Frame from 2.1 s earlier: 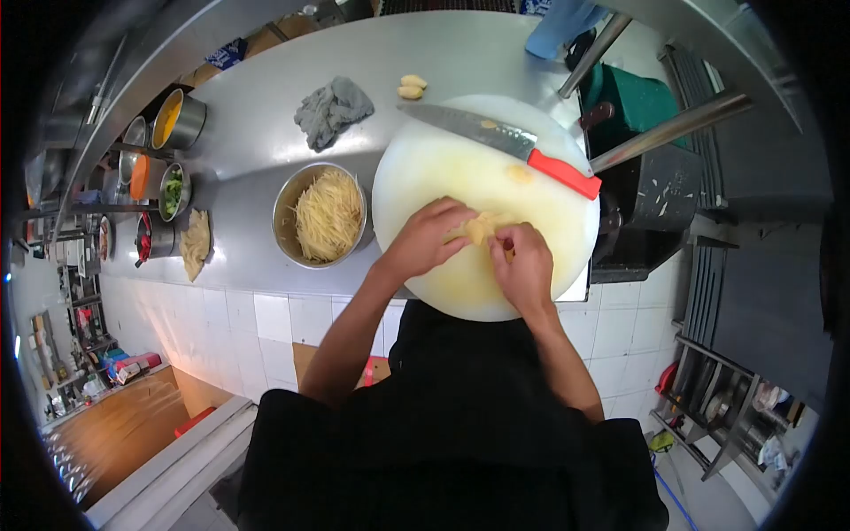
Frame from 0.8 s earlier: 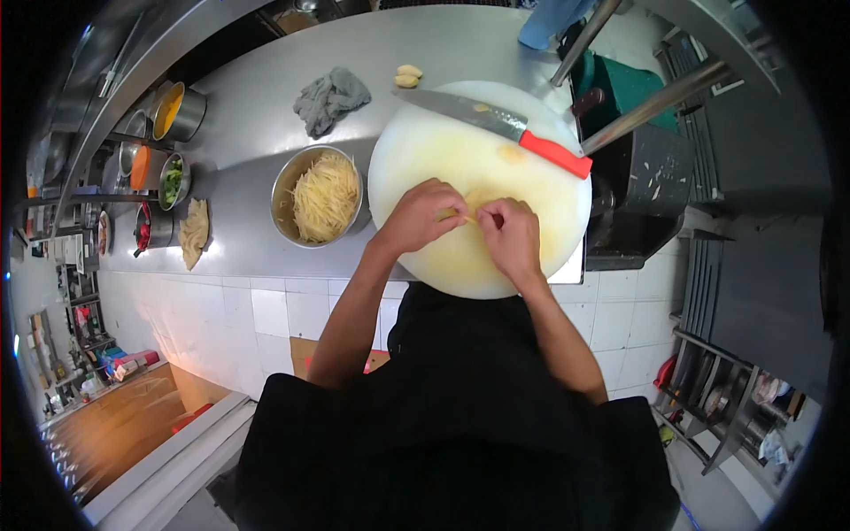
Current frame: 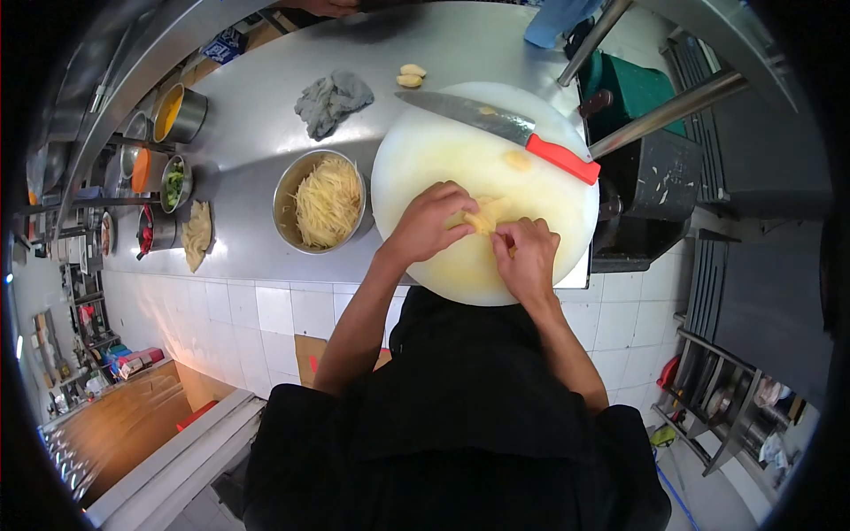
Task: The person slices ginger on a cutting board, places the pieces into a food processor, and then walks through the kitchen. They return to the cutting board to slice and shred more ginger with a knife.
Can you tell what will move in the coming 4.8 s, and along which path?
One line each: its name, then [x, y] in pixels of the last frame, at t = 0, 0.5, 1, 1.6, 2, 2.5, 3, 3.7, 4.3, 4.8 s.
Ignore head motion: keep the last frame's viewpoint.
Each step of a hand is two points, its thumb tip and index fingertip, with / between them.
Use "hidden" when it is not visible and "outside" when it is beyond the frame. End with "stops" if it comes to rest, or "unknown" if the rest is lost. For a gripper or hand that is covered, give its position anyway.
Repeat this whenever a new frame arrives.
right hand: [495, 241]/[499, 235] [496, 230]/[498, 220] [495, 230]/[494, 218] [492, 228]/[489, 214] [494, 231]/[494, 215] [519, 218]/[519, 204] [521, 204]/[518, 193] [508, 207]/[505, 197] [517, 209]/[513, 202] [488, 201]/[484, 196]

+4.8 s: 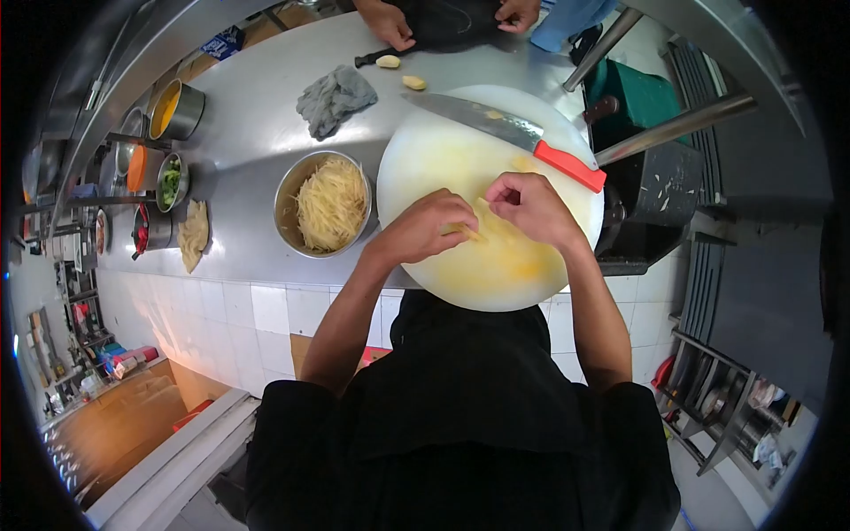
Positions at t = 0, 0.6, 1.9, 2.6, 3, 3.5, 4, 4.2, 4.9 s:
left hand: [465, 239]/[472, 230] [473, 239]/[485, 224] [473, 219]/[492, 204] [467, 225]/[472, 212] [468, 229]/[475, 216] [470, 223]/[486, 203] [478, 238]/[489, 197] [477, 238]/[466, 194] [482, 238]/[492, 211]
right hand: [495, 208]/[491, 202] [500, 198]/[499, 192] [509, 242]/[516, 229] [511, 243]/[518, 233] [505, 220]/[511, 215] [520, 211]/[515, 200] [563, 215]/[565, 196] [523, 233]/[527, 209] [506, 235]/[504, 207]

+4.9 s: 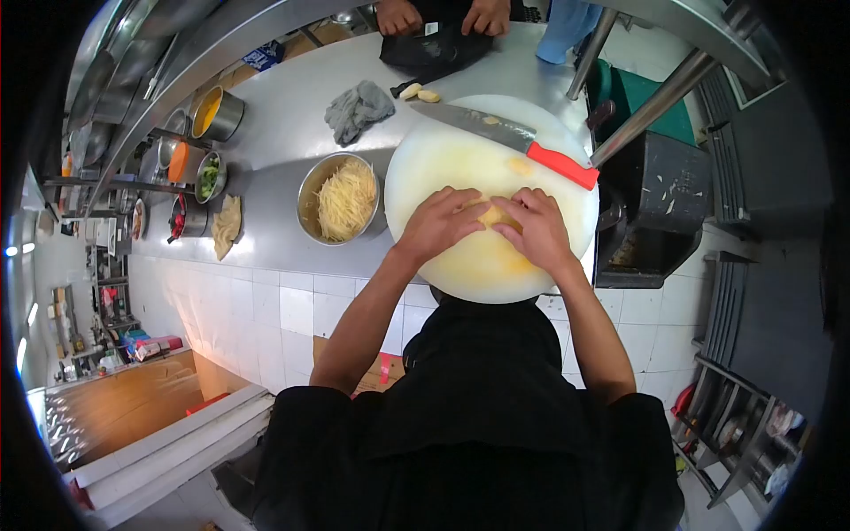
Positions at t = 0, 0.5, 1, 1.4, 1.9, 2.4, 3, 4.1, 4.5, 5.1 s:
pile of thin ginger slices: [490, 214] [481, 210] [488, 211] [483, 209] [482, 209] [496, 210] hidden hidden [472, 210] [472, 210]
left hand: [479, 232]/[487, 207] [471, 225]/[480, 187] [467, 225]/[479, 204] [467, 227]/[475, 195] [466, 222]/[478, 196] [504, 228]/[502, 193] [495, 223]/[498, 197] [499, 257]/[503, 201] [450, 227]/[451, 176] [453, 224]/[474, 191]
right hand: [501, 230]/[499, 203] [527, 220]/[525, 208] [513, 227]/[515, 211] [508, 227]/[510, 211] [507, 224]/[509, 210] [524, 220]/[522, 208] [522, 217]/[521, 208] [543, 187]/[539, 176] [678, 250]/[690, 235] [532, 182]/[538, 183]

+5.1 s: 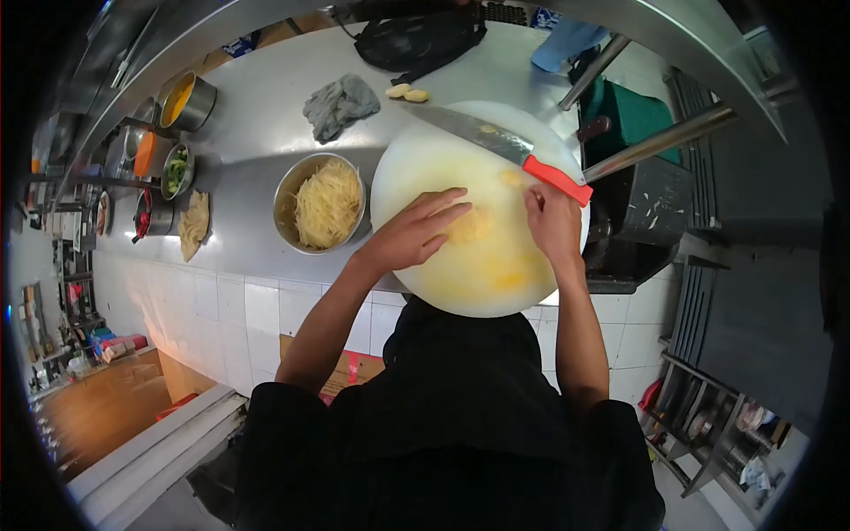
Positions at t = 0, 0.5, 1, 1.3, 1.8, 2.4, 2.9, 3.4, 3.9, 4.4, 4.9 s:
small ginger slice: [511, 178] [512, 179] [509, 185] [506, 184] [458, 224] hidden hidden hidden hidden hidden hidden
left hand: [444, 236]/[469, 204] [454, 236]/[468, 216] [454, 233]/[458, 223] [449, 227]/[454, 212] [450, 239]/[454, 216] [460, 249]/[457, 214] [459, 255]/[461, 218] [451, 252]/[466, 232] [445, 244]/[459, 222] [445, 243]/[463, 222] [461, 251]/[467, 222]
right hand: [526, 196]/[531, 197] [513, 181]/[523, 179] [511, 188]/[523, 180] [509, 190]/[520, 183] [458, 232]/[467, 229] [483, 247]/[483, 232] [490, 242]/[489, 234] [506, 237]/[505, 230] stops

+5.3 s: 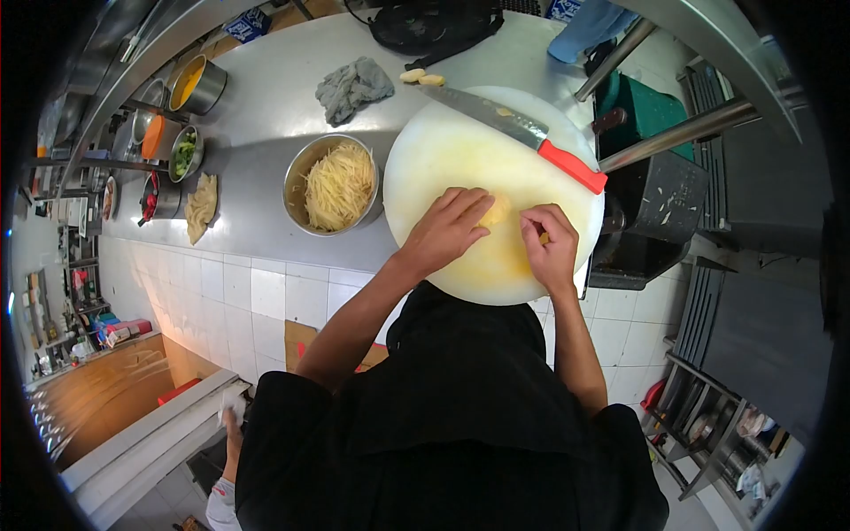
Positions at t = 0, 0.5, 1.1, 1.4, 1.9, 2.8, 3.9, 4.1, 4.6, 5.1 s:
red-handled chef's knife: [519, 126] [519, 126] [519, 127] [573, 197] [675, 310] [683, 318] [692, 334] [691, 322] [694, 348] [702, 341]
left hand: [485, 237]/[490, 200] [505, 232]/[509, 198] [503, 228]/[506, 198] [529, 265]/[540, 231] [639, 372]/[681, 344] [651, 334]/[690, 305] [669, 309]/[688, 291] [663, 378]/[696, 346] [659, 340]/[689, 308] [663, 311]/[683, 283]
right hand: [526, 221]/[525, 216] [525, 220]/[525, 216] [558, 169]/[570, 151] [603, 253]/[612, 235] [670, 371]/[683, 362] [682, 369]/[692, 359] [688, 376]/[682, 372] [688, 371]/[684, 365] [692, 392]/[689, 388] [694, 391]/[705, 378]

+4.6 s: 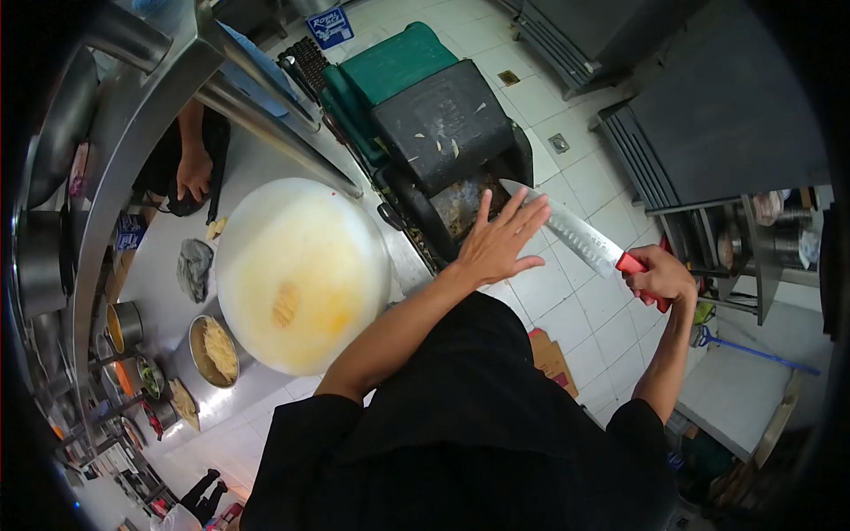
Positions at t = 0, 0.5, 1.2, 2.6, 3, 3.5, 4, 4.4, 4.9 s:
red-handled chef's knife: [586, 242] [594, 224] [640, 229] [274, 236] [204, 450] hidden hidden hidden hidden
left hand: [542, 264]/[546, 207] [519, 236]/[515, 192] [482, 222]/[479, 222] [386, 429]/[396, 422] [305, 463]/[309, 457] [333, 507]/[336, 504] [323, 472]/[323, 468] [244, 525]/[246, 522] [221, 498]/[226, 495]
right hand: [631, 283]/[626, 279] [640, 274]/[641, 251] [685, 289]/[683, 261] [340, 223]/[316, 206] [256, 473]/[251, 469] [209, 513]/[209, 510] [238, 452]/[242, 452] [216, 476]/[216, 463] [177, 474]/[179, 471]

